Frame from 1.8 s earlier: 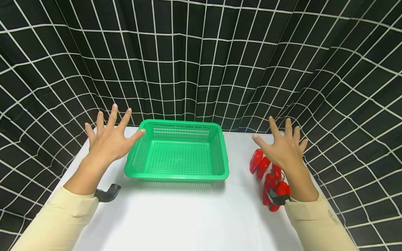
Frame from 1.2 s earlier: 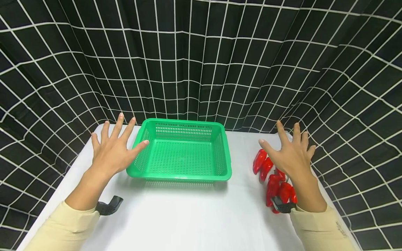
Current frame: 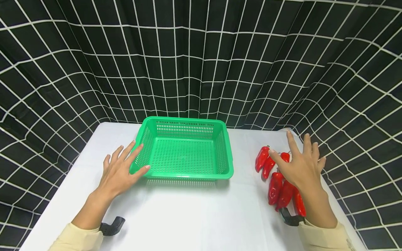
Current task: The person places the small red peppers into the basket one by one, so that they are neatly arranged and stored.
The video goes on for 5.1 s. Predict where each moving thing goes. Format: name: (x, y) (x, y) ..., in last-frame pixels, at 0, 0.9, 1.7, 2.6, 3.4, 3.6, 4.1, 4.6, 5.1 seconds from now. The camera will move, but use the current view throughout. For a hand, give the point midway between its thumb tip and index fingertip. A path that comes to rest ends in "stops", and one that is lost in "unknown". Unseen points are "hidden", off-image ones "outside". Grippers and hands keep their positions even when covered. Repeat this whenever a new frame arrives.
red pepper: (299, 201) (299, 201) (299, 201) (299, 201) (299, 201) (301, 199) (301, 200) (304, 197) (296, 186)
left hand: (149, 156) (148, 164) stops
right hand: (287, 142) (294, 155) (304, 168) (314, 177) (306, 187) (304, 188) (303, 191) (310, 185) (304, 170)

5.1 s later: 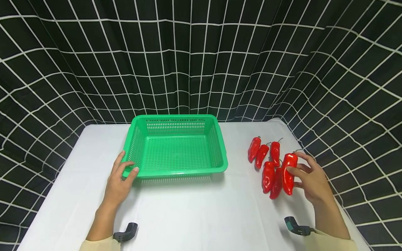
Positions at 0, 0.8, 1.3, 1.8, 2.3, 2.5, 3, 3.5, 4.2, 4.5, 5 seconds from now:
red pepper: (289, 174) (249, 160) (220, 151) (200, 149) (183, 149) (179, 150) (166, 152) (159, 153) (151, 156) (150, 157) (147, 159)
right hand: (294, 158) (254, 144) (224, 137) (204, 135) (187, 137) (182, 139) (169, 141) (161, 143) (155, 147) (152, 148) (152, 149)

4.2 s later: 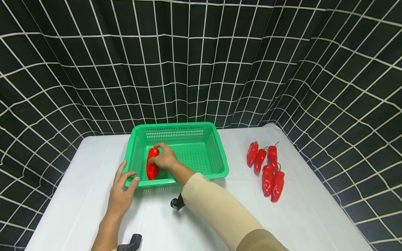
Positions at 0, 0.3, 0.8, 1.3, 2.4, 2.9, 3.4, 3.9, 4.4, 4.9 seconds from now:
right hand: (155, 154) (153, 156) (152, 157) (153, 158) (154, 149) (163, 150) (183, 153) (205, 154) (228, 155) (252, 154)

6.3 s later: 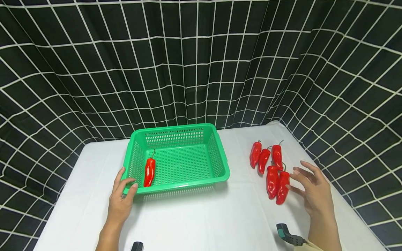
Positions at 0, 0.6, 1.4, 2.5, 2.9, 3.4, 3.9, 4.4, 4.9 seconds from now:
red pepper: (283, 188) (283, 188) (283, 187) (288, 185) (293, 182) (298, 179) (303, 178) (302, 178) (291, 174)
right hand: (300, 164) (296, 177) (289, 179) (295, 175) (301, 172) (308, 170) (314, 166) (313, 164) (301, 160)

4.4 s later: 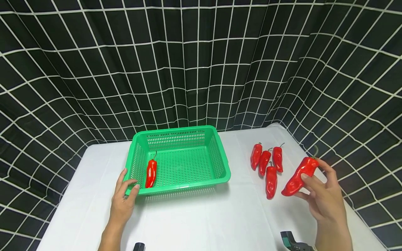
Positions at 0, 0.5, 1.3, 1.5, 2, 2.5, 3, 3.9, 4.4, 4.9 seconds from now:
red pepper: (300, 176) (289, 172) (269, 169) (264, 168) (249, 166) (236, 165) (227, 164) (216, 163) (209, 161) (199, 161)
right hand: (313, 165) (301, 161) (280, 157) (275, 156) (259, 153) (245, 153) (235, 152) (224, 151) (215, 149) (204, 149)

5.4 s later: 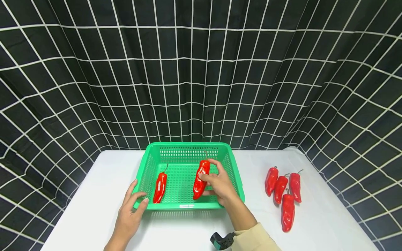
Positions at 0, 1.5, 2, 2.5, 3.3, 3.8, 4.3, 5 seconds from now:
red pepper: (201, 179) (180, 183) (175, 184) (174, 184) stops
right hand: (206, 167) (183, 173) (178, 175) (177, 176) (176, 177) (176, 174) (178, 170) (190, 175)

